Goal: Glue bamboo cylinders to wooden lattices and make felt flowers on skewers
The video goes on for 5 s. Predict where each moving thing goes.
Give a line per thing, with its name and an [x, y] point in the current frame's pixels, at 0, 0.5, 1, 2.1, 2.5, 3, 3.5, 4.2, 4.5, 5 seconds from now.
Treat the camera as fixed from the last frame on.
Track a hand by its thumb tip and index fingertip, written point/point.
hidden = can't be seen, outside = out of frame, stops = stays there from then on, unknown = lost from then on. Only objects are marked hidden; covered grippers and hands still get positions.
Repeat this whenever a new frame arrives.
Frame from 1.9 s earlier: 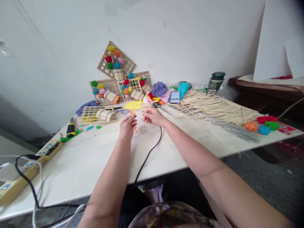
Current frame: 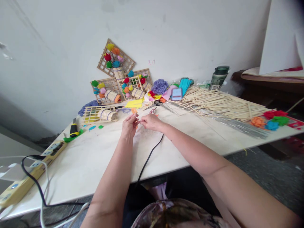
orange felt flower on skewer: [135, 113] [134, 113] [133, 113] [129, 113] [128, 112] [125, 113] [120, 114] [130, 115] stops
white hot glue gun: [153, 113] [153, 113] [153, 113] [153, 113] [151, 116] [151, 116] [156, 110] [152, 103] [150, 104] [149, 105]
left hand: [137, 114]/[136, 114] [136, 113]/[136, 114] [135, 113]/[135, 113] [132, 112]/[131, 113] [129, 112]/[129, 113] [127, 112]/[126, 114] [122, 113]/[121, 115] [132, 115]/[131, 117] stops
right hand: [141, 123]/[143, 126] [140, 122]/[142, 127] [139, 123]/[141, 126] [146, 115]/[147, 117] [150, 120]/[155, 115] [156, 120]/[155, 115] [161, 115]/[160, 112] [148, 109]/[149, 112] [147, 107]/[148, 113] [146, 108]/[149, 115]

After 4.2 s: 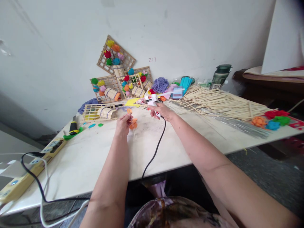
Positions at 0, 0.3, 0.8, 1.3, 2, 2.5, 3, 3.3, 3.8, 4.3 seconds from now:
orange felt flower on skewer: [130, 113] [130, 113] [131, 113] [131, 114] [131, 114] [131, 114] [132, 114] [132, 114] [132, 114] [137, 115]
left hand: [132, 113]/[131, 115] [132, 114]/[131, 116] [133, 113]/[132, 115] [133, 114]/[132, 116] [133, 114]/[132, 116] [133, 114]/[132, 117] [133, 114]/[133, 117] [133, 114]/[132, 117] [133, 114]/[132, 117] [138, 117]/[137, 118]

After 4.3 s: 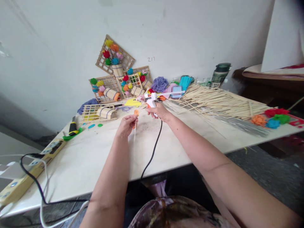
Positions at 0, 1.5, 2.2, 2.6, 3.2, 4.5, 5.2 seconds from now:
orange felt flower on skewer: [136, 115] [146, 116] [143, 113] [132, 110] stops
white hot glue gun: [152, 100] [153, 99] [155, 97] [153, 97] [148, 101] [147, 103] [146, 103]
left hand: [137, 116]/[136, 118] [144, 122]/[144, 123] [143, 120]/[141, 121] [134, 115]/[135, 115] stops
right hand: [145, 109]/[148, 110] [147, 110]/[148, 107] [149, 102]/[150, 104] [148, 100]/[148, 106] [144, 106]/[147, 113] [141, 109]/[147, 114] [141, 110]/[147, 114]

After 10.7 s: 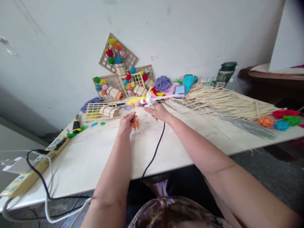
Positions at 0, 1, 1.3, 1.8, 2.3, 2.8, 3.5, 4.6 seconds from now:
orange felt flower on skewer: [133, 108] [132, 108] [125, 106] [123, 104] [122, 105] [123, 105] [130, 106] [137, 107]
white hot glue gun: [148, 102] [151, 100] [152, 112] [153, 114] [150, 115] stops
left hand: [136, 113]/[135, 114] [134, 113]/[133, 114] [128, 111]/[127, 111] [126, 109]/[125, 110] [126, 109]/[125, 110] [126, 109]/[125, 110] [132, 111]/[132, 113] [140, 114]/[139, 114]
right hand: [143, 108]/[148, 113] [147, 105]/[150, 106] [151, 114]/[155, 111] [156, 115]/[157, 112] [140, 126]/[137, 125] [135, 130]/[135, 128] [143, 114]/[141, 114] [144, 113]/[144, 113]

